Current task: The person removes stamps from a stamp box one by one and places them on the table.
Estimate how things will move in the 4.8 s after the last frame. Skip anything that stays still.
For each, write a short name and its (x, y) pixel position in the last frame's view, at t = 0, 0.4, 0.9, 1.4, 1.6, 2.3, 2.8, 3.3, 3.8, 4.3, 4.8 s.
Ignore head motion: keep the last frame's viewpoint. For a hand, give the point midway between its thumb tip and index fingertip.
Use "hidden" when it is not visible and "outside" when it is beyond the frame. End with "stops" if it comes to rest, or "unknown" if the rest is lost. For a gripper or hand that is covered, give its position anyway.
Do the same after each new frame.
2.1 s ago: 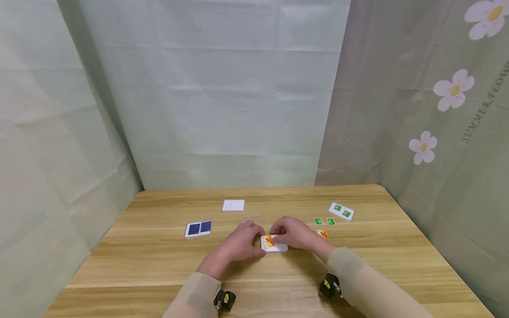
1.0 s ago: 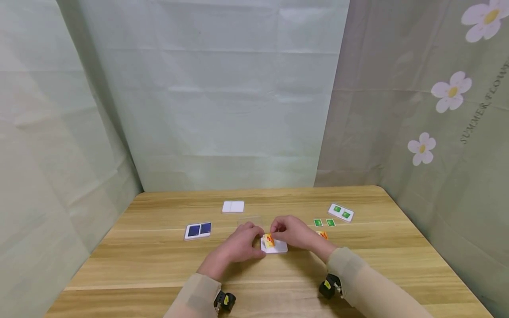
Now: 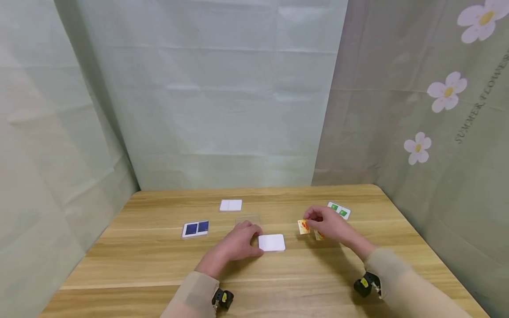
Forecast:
orange and yellow stamp: (304, 227) (322, 225) (334, 230) stops
right hand: (297, 223) (315, 221) (326, 225) (327, 228) (327, 229) (327, 230) (327, 228) (309, 226) (284, 235) (277, 240) (274, 243)

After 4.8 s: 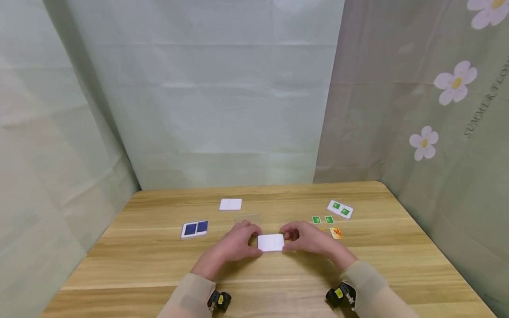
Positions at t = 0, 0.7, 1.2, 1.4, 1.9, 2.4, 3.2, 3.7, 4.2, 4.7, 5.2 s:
clear plastic lid: (247, 219) (247, 219) (247, 219) (249, 222) (249, 222) (250, 222) (260, 228) (269, 237) (272, 241) stops
left hand: (253, 246) (250, 239) (237, 224) (236, 223) (236, 223) (235, 223) (247, 228) (255, 237) (258, 243) stops

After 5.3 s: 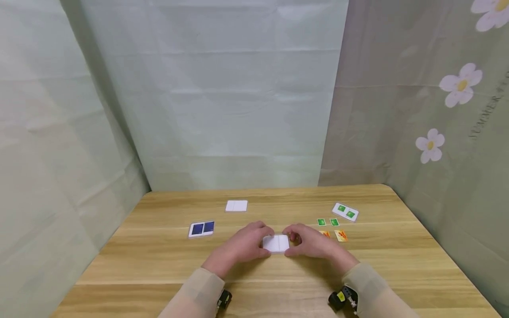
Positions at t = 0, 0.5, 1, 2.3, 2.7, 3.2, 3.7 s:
white stamp box base: (276, 244) (276, 244) (276, 244) (273, 222) (272, 214) (272, 208) (271, 206)
clear plastic lid: (276, 242) (276, 242) (276, 242) (273, 221) (272, 213) (272, 207) (271, 206)
left hand: (264, 247) (261, 250) (262, 266) (263, 243) (263, 233) (262, 225) (261, 223)
right hand: (275, 247) (280, 250) (281, 262) (274, 240) (271, 230) (270, 223) (268, 222)

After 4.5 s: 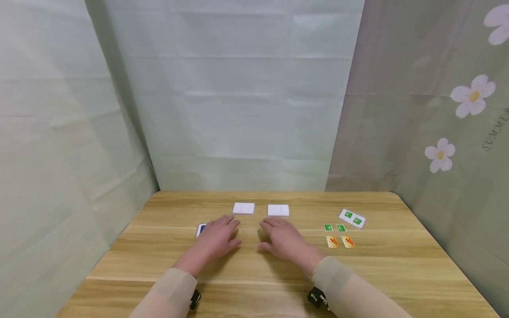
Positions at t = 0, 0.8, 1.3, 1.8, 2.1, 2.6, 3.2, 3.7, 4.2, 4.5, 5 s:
white box with blue stamps: (202, 229) (202, 229) (210, 230) (210, 230) (212, 230) (222, 231) (243, 234) (257, 236) (268, 239) (274, 241) (276, 242)
clear plastic lid: (202, 228) (202, 228) (210, 229) (210, 229) (212, 229) (222, 230) (243, 233) (257, 234) (268, 238) (274, 239) (276, 241)
dark blue stamp: hidden (216, 228) (216, 227) (216, 227) (218, 228) (228, 230) (249, 233) (264, 235) (276, 238) (280, 239) (282, 241)
left hand: (231, 232) (200, 238) (194, 240) (192, 241) (195, 242) (205, 243) (227, 247) (242, 250) (254, 256) (259, 259) (256, 255)
right hand: (251, 234) (225, 244) (213, 246) (208, 248) (209, 249) (219, 252) (241, 256) (256, 260) (270, 262) (276, 263) (278, 256)

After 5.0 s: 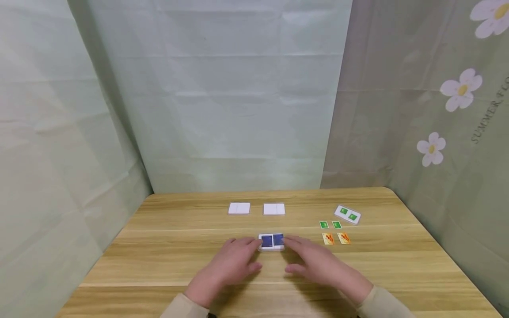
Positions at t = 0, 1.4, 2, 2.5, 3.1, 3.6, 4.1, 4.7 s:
clear plastic lid: (272, 240) (274, 242) (274, 241) (271, 238) (250, 232) (236, 235) (230, 235) (223, 233)
left hand: (253, 255) (259, 243) (259, 242) (257, 240) (236, 233) (223, 234) (215, 235) (229, 233)
right hand: (275, 255) (270, 243) (271, 241) (271, 243) (270, 245) (268, 247) (266, 248) (265, 250)

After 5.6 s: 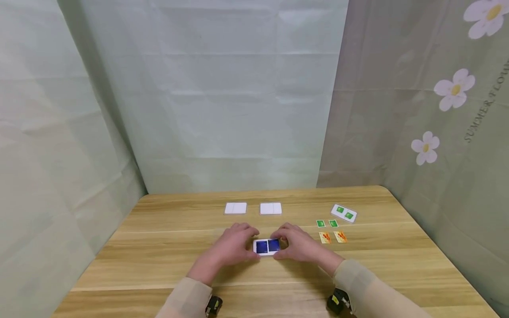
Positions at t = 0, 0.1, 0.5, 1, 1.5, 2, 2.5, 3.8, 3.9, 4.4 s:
dark blue stamp: (274, 245) (274, 245) (274, 245) (273, 245) (273, 244) (274, 242) (284, 231) (302, 225) stops
right hand: (263, 250) (263, 250) (262, 249) (264, 244) (264, 244) (266, 238) (277, 227) (293, 221) stops

